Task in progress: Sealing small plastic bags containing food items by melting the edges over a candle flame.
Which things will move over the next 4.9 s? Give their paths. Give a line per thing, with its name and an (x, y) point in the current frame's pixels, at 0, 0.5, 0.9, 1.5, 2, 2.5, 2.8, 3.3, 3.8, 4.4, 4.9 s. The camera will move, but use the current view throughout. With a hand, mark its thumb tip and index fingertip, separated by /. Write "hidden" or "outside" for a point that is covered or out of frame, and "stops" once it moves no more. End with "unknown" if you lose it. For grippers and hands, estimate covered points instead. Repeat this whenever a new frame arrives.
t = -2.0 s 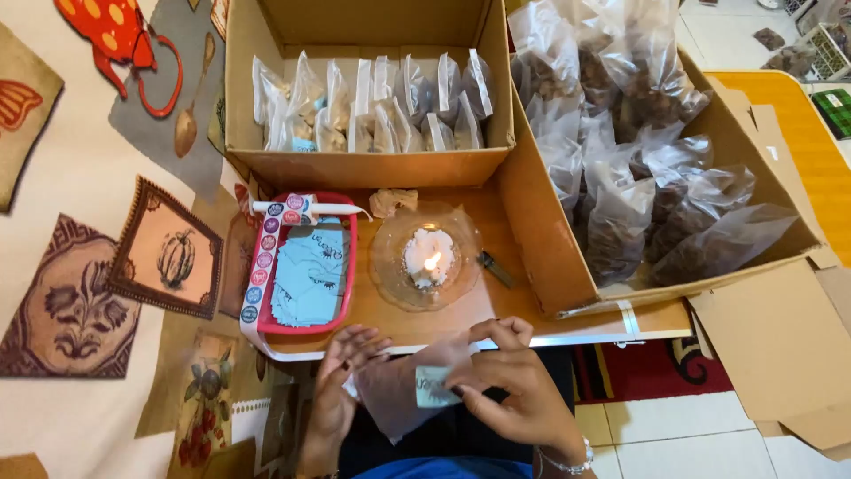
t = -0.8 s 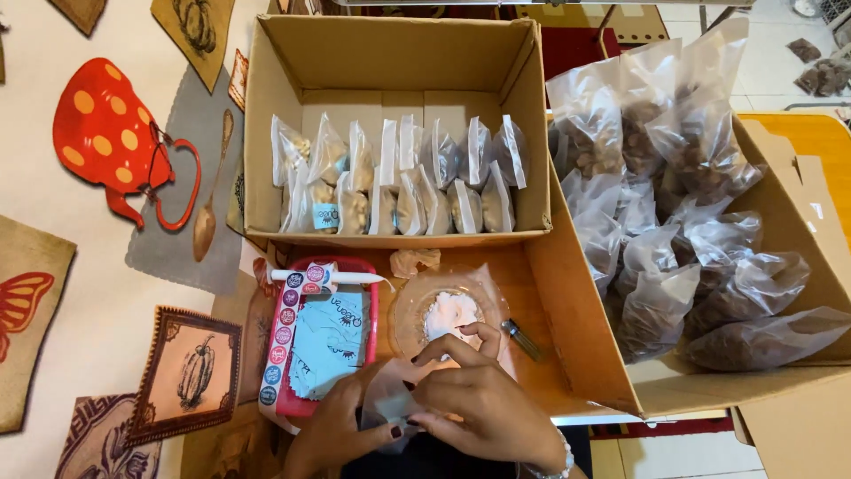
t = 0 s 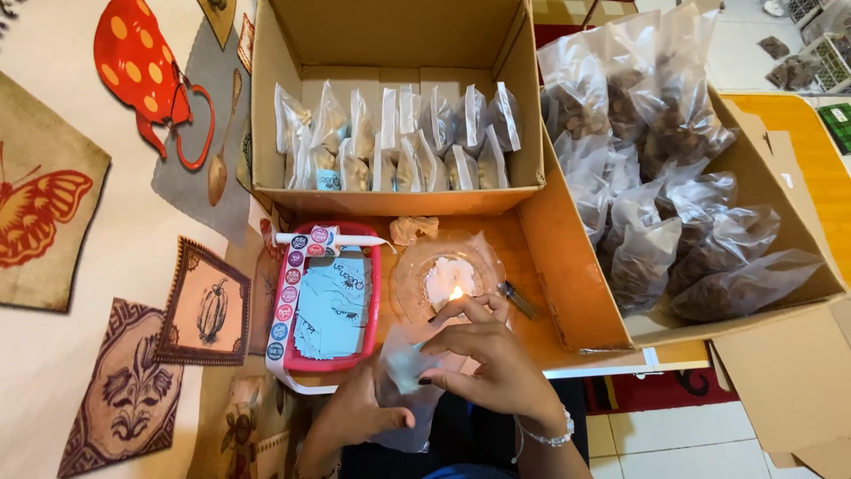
small clear plastic bag of dark snacks: (406, 397) (417, 440) (429, 457) (440, 474) (444, 476) outside (446, 478) (453, 456) (452, 412) (454, 408) (471, 425)
light blue Queen paper label: (410, 369) (425, 418) (436, 455) (447, 476) outside outside outside outside (444, 450) (454, 415) (471, 429)
left hand: (419, 417)/(423, 356) (441, 442)/(435, 405) (444, 442)/(437, 416) (452, 448)/(459, 409) (451, 439)/(467, 416) (435, 442)/(445, 448) (461, 463)/(468, 410) (433, 456)/(458, 415) (422, 397)/(434, 381) (470, 399)/(433, 344) (448, 377)/(451, 394)
right hand: (420, 380)/(422, 363) (437, 418)/(429, 386) (445, 449)/(457, 430) (455, 463)/(468, 452) (478, 447)/(459, 439) (466, 473)/(455, 476) (479, 456)/(475, 450) outside/(500, 402) (480, 390)/(471, 381) (479, 373)/(463, 362) (490, 364)/(480, 358)

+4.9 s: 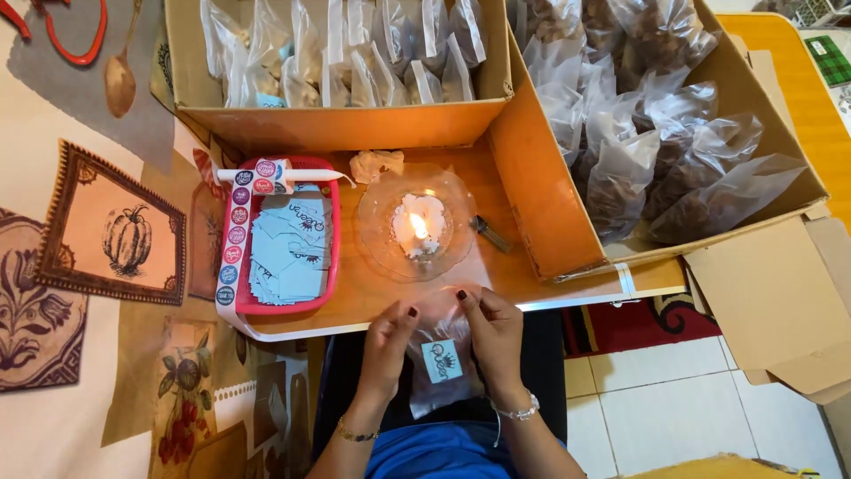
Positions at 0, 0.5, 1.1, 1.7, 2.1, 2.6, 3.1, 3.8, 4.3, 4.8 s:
small clear plastic bag of dark snacks: (441, 357) (437, 322) (427, 321) (433, 312) (436, 304) (431, 304) (426, 309) (424, 312) (435, 303) (443, 299)
light blue Queen paper label: (441, 361) (437, 337) (429, 332) (434, 314) (437, 306) (433, 306) (428, 313) (429, 319) (435, 304) (444, 300)
left hand: (415, 310)/(420, 328) (398, 288)/(403, 285) (381, 280)/(385, 275) (389, 262)/(391, 257) (387, 255)/(392, 253) (377, 259)/(381, 258) (366, 276)/(370, 275) (362, 288)/(369, 290) (383, 253)/(387, 254) (395, 250)/(398, 249)
right hand: (460, 293)/(449, 289) (470, 277)/(475, 310) (464, 262)/(457, 261) (463, 248)/(457, 249) (459, 240)/(453, 242) (444, 238)/(445, 237) (441, 242)/(435, 242) (434, 246)/(431, 252) (451, 240)/(451, 240) (465, 238)/(463, 235)

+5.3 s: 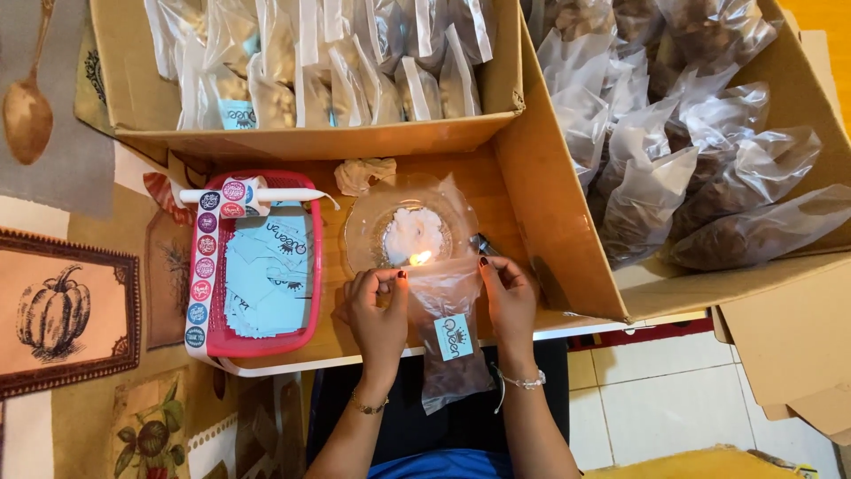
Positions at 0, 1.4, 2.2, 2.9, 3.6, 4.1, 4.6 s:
small clear plastic bag of dark snacks: (451, 334) (436, 353) (434, 350) (453, 345) (453, 353) stops
light blue Queen paper label: (453, 337) (439, 371) hidden hidden hidden hidden hidden
left hand: (400, 281)/(402, 280) (378, 331)/(368, 334) (385, 353)/(380, 352) (432, 353)/(432, 338) (442, 343)/(447, 334) (444, 343)/(445, 326) (443, 338)/(444, 336)
right hand: (479, 267)/(474, 262) (492, 313)/(492, 310) (482, 334)/(486, 331) (492, 342)/(489, 344) (471, 340)/(470, 335) (477, 335)/(475, 331) (461, 339)/(463, 332)

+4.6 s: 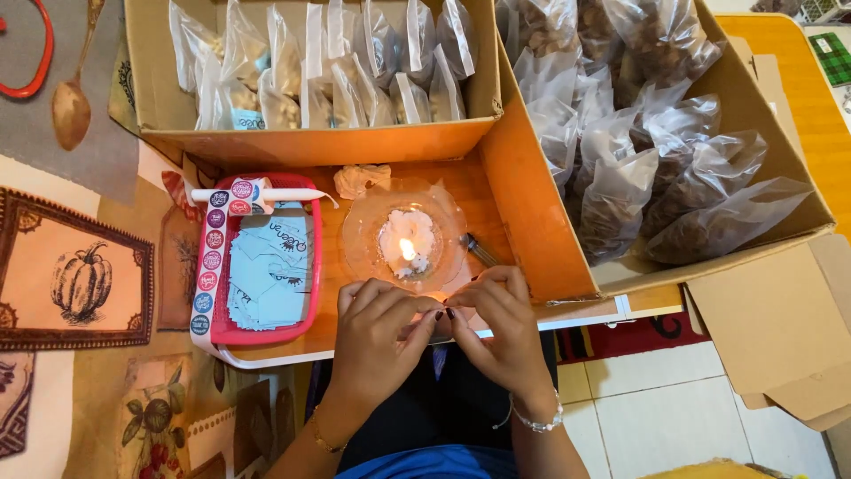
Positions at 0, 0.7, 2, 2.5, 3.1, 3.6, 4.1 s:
small clear plastic bag of dark snacks: (443, 327) (438, 320) (438, 318) (423, 335) (440, 333) (434, 322) (440, 322)
left hand: (434, 311)/(434, 309) (415, 317)/(419, 319) (421, 316)/(421, 320) (429, 320)/(425, 318) (416, 319)/(416, 323) (359, 326)/(352, 325) (408, 316)/(408, 316)
right hand: (449, 308)/(451, 303) (508, 287)/(509, 288) (492, 300)/(491, 292) (441, 317)/(443, 313) (454, 315)/(452, 313) (468, 307)/(467, 303) (482, 304)/(469, 299)

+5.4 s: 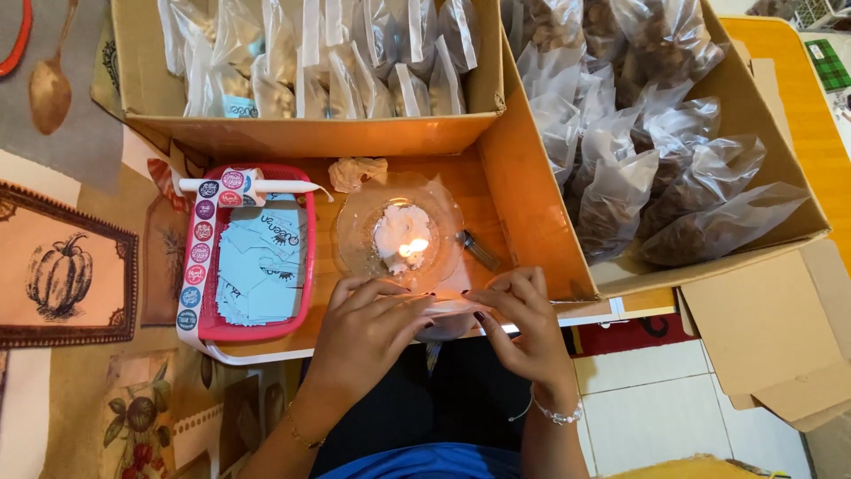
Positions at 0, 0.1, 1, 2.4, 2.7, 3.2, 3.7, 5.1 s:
left hand: (428, 320)/(433, 302) (425, 320)/(428, 300) (418, 323)/(414, 289) (439, 304)/(435, 309) (443, 310)/(440, 316) (435, 319)/(435, 321) (437, 317)/(437, 321) (396, 319)/(397, 328)
right hand: (478, 309)/(469, 293) (478, 309)/(467, 295) (471, 302)/(469, 298) (452, 304)/(455, 298) (454, 303)/(461, 300) (474, 304)/(477, 287) (479, 298)/(478, 290) (468, 312)/(465, 308)

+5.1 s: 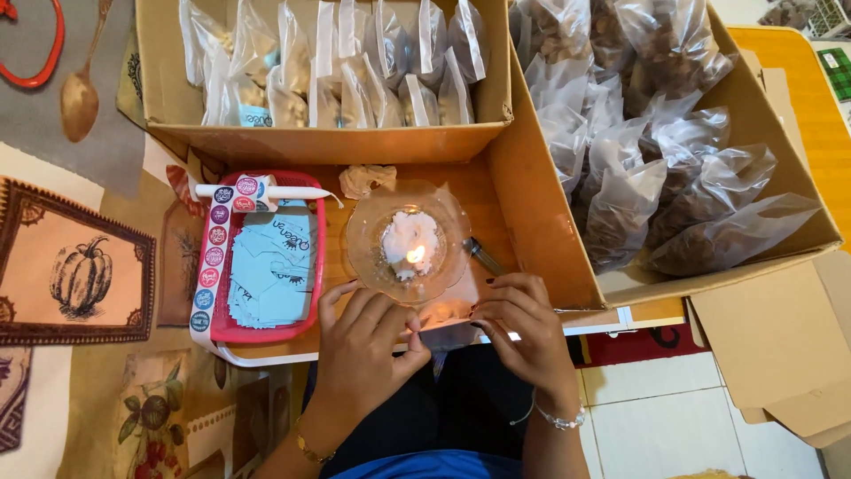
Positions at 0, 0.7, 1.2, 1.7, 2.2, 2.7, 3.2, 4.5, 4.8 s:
small clear plastic bag of dark snacks: (447, 333) (435, 323) (446, 314) (439, 310) (444, 318) (441, 315) (432, 319) (425, 322) (423, 322)
light blue Queen paper label: hidden hidden hidden (434, 332) (443, 318) (438, 312) (428, 317) (417, 320) (417, 323)
left hand: (406, 323)/(407, 332) (433, 328)/(433, 297) (434, 301)/(438, 283) (416, 299)/(415, 283) (405, 284)/(387, 267) (400, 277)/(377, 265) (398, 277)/(376, 266) (382, 288)/(360, 281) (381, 289)/(361, 287)
right hand: (476, 318)/(474, 314) (459, 312)/(461, 315) (479, 294)/(476, 295) (474, 276)/(468, 286) (453, 259)/(447, 269) (448, 256)/(443, 260) (454, 264)/(448, 263) (432, 267)/(429, 270) (437, 268)/(432, 270)

